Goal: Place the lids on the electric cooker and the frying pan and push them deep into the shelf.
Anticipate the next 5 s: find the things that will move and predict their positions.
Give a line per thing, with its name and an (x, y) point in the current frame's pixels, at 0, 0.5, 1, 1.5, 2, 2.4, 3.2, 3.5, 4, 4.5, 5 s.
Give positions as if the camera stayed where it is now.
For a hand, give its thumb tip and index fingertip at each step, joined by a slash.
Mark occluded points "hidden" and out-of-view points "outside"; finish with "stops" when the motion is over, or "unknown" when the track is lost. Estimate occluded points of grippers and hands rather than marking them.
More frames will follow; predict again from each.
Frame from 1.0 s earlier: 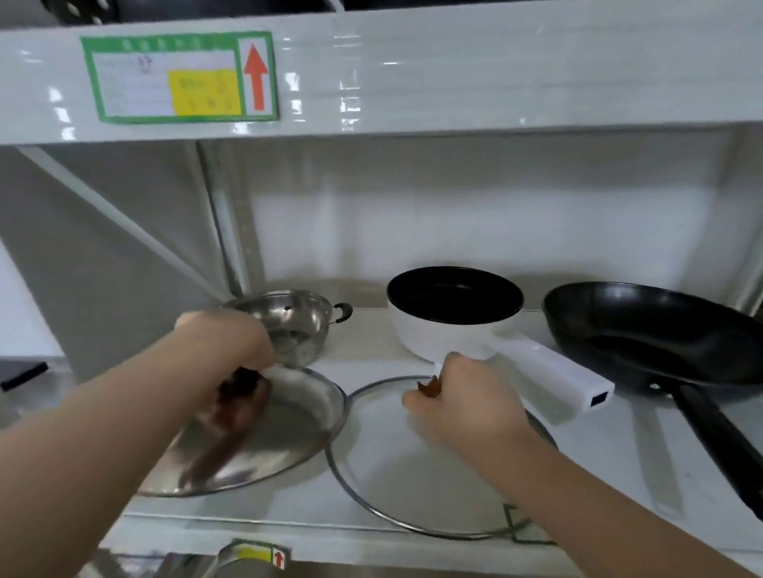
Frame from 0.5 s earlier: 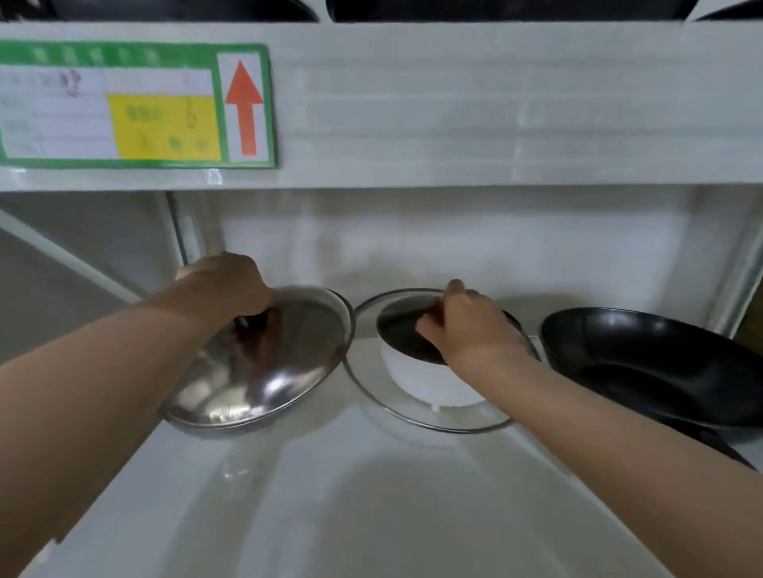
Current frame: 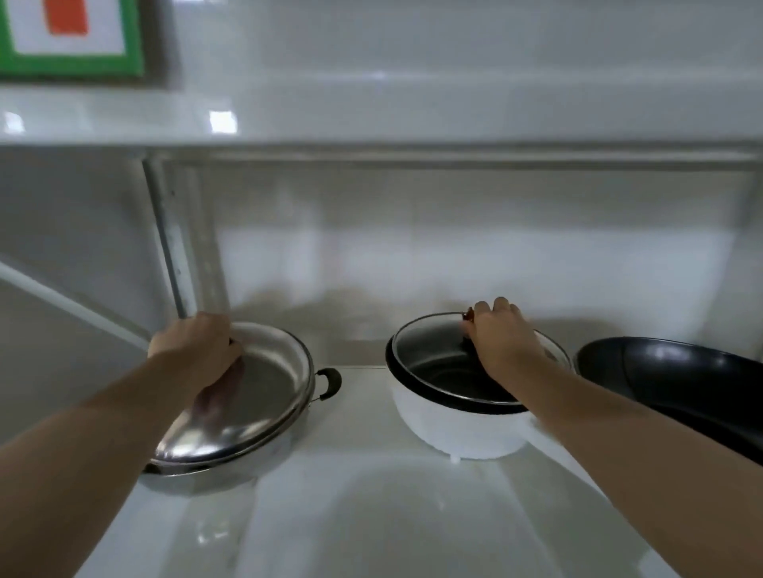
stainless steel lid with black knob: (227, 391) (223, 413) (225, 410) (220, 414) (364, 435) stops
left hand: (236, 334)/(222, 327) (232, 343)/(215, 353) (236, 343)/(216, 353) (238, 346)/(215, 356) (374, 341)/(356, 342) (727, 389)/(693, 373) outside outside outside outside outside/(759, 511)
right hand: (467, 320)/(479, 311) (465, 319)/(473, 313) (461, 321)/(463, 316) (463, 321)/(467, 314) (564, 333)/(586, 340) outside outside outside outside outside outside

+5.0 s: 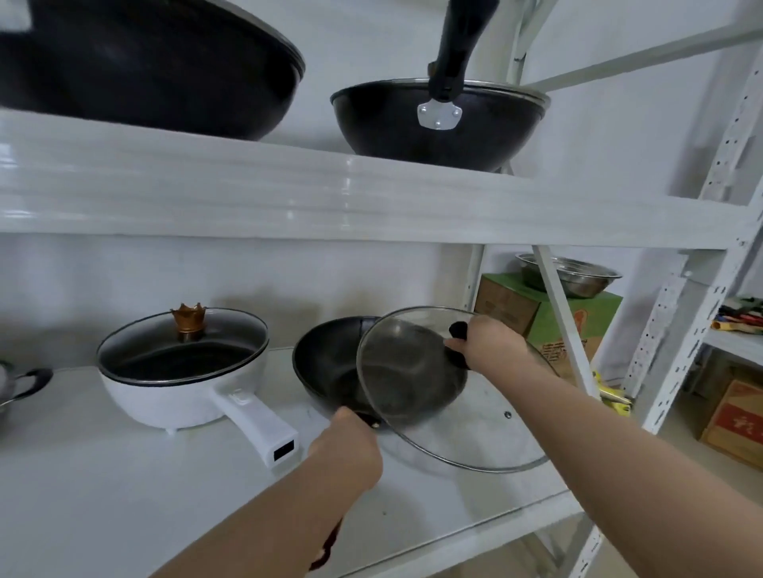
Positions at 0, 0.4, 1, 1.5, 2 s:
large glass lid with black handle: (463, 389) (390, 363) (383, 363) stops
left hand: (354, 458)/(340, 418) (354, 439)/(354, 421) (347, 443)/(352, 431) (353, 449)/(351, 439) (325, 396)/(322, 382)
right hand: (446, 340)/(465, 343) (404, 331)/(407, 333) (389, 329)/(386, 324) (392, 339)/(383, 328) (359, 353)/(367, 332)

